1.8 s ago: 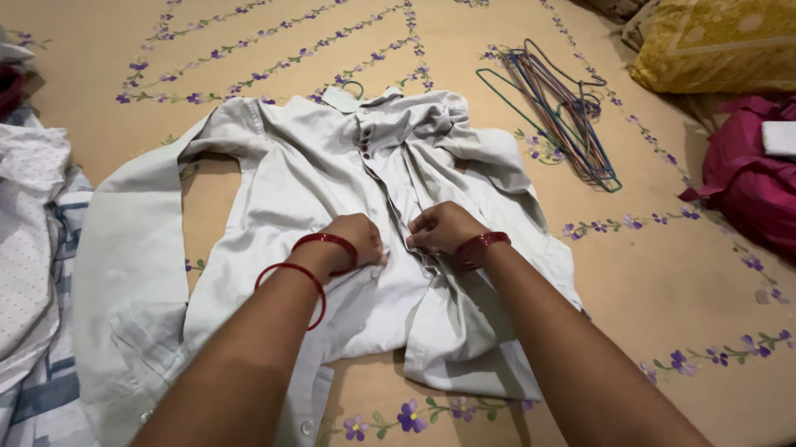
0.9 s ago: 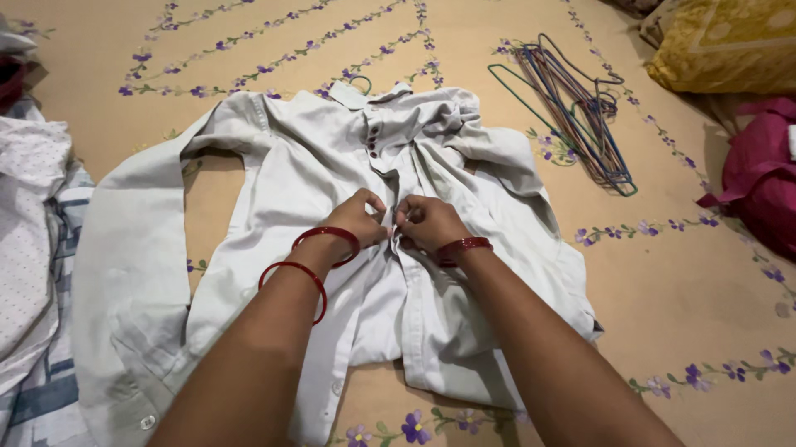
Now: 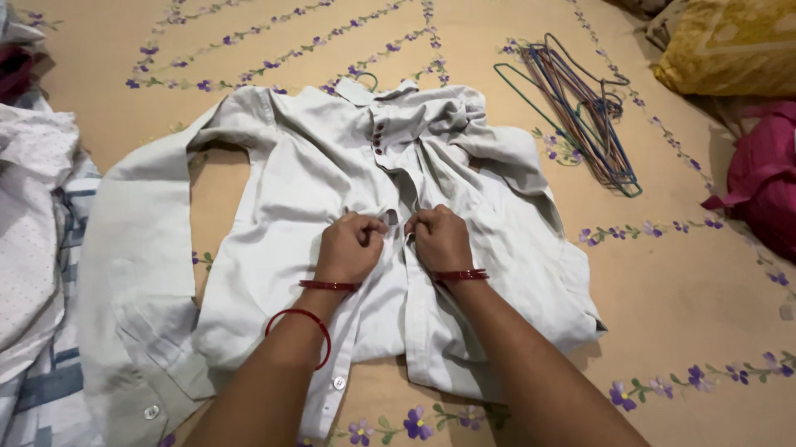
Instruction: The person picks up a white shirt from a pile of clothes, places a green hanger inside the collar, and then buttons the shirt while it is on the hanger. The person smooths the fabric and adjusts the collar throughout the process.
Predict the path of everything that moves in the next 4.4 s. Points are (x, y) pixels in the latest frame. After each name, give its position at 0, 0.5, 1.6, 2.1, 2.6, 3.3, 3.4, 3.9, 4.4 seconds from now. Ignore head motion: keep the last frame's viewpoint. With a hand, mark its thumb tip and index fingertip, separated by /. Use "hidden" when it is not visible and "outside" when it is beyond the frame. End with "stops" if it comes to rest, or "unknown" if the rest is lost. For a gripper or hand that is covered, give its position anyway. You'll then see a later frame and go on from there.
left hand: (379, 235)/(381, 231) (381, 242)/(382, 231) (389, 244)/(392, 234) (392, 254)/(399, 242) (393, 252)/(397, 240) (392, 242)/(385, 239) (389, 241)/(384, 239) (386, 236)/(383, 231) (386, 234)/(382, 232)
right hand: (419, 222)/(410, 226) (407, 244)/(417, 245) (407, 242)/(409, 246) (428, 237)/(430, 228) (414, 243)/(424, 243) (403, 240)/(404, 249) (402, 236)/(403, 246) (393, 224)/(397, 232) (389, 236)/(394, 230)

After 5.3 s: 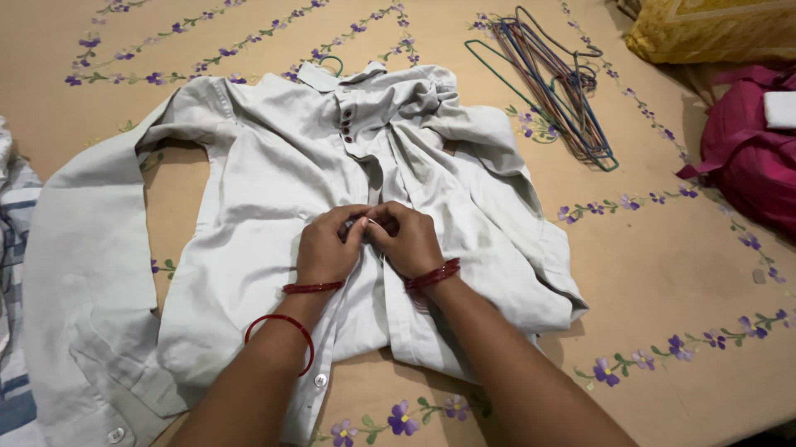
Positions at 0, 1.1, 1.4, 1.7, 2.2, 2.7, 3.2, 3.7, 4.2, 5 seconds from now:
white long-sleeved shirt: (353, 201) (355, 202) (355, 201) (352, 200) (350, 200) (348, 195) (349, 194) (349, 198) (346, 190) (347, 180)
left hand: (365, 219)/(368, 208) (363, 226)/(361, 218) (362, 225)/(361, 217) (336, 204)/(337, 191) (277, 190)/(216, 163) (258, 177)/(235, 171) (249, 168)/(239, 155) (232, 160)/(231, 155) (236, 147)/(238, 152) (258, 158)/(249, 127)
right hand: (368, 224)/(374, 217) (372, 224)/(372, 212) (373, 222)/(373, 217) (382, 200)/(383, 187) (413, 189)/(435, 148) (412, 175)/(433, 157) (412, 165)/(423, 154) (410, 161)/(426, 148) (410, 137)/(426, 133) (423, 122)/(429, 121)

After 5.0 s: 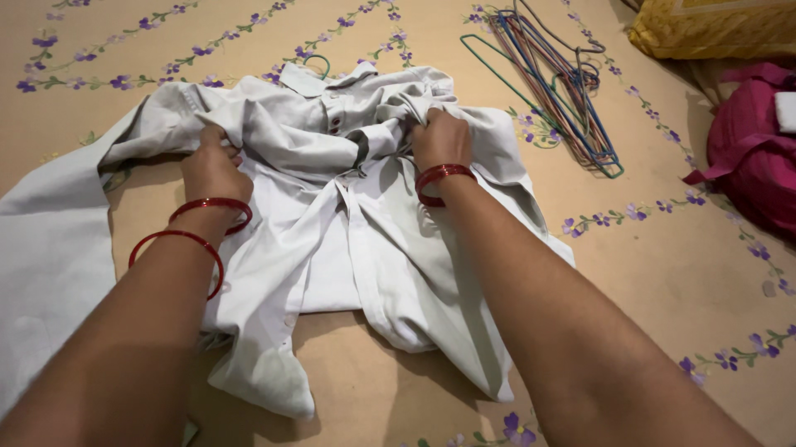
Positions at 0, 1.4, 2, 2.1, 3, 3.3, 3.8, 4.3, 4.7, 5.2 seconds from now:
left hand: (239, 171)/(227, 138) (340, 226)/(329, 214) (353, 236)/(335, 219) (353, 237)/(335, 222) (325, 218)/(319, 215) (336, 222)/(325, 217) (341, 202)/(336, 200) (323, 206)/(332, 203) (335, 206)/(326, 205) (328, 231)/(312, 221)
right hand: (419, 127)/(426, 125) (350, 209)/(363, 205) (357, 227)/(371, 212) (356, 228)/(374, 217) (371, 218)/(371, 212) (347, 220)/(369, 218) (365, 202)/(369, 204) (366, 199)/(374, 204) (350, 205)/(374, 220) (355, 243)/(383, 230)

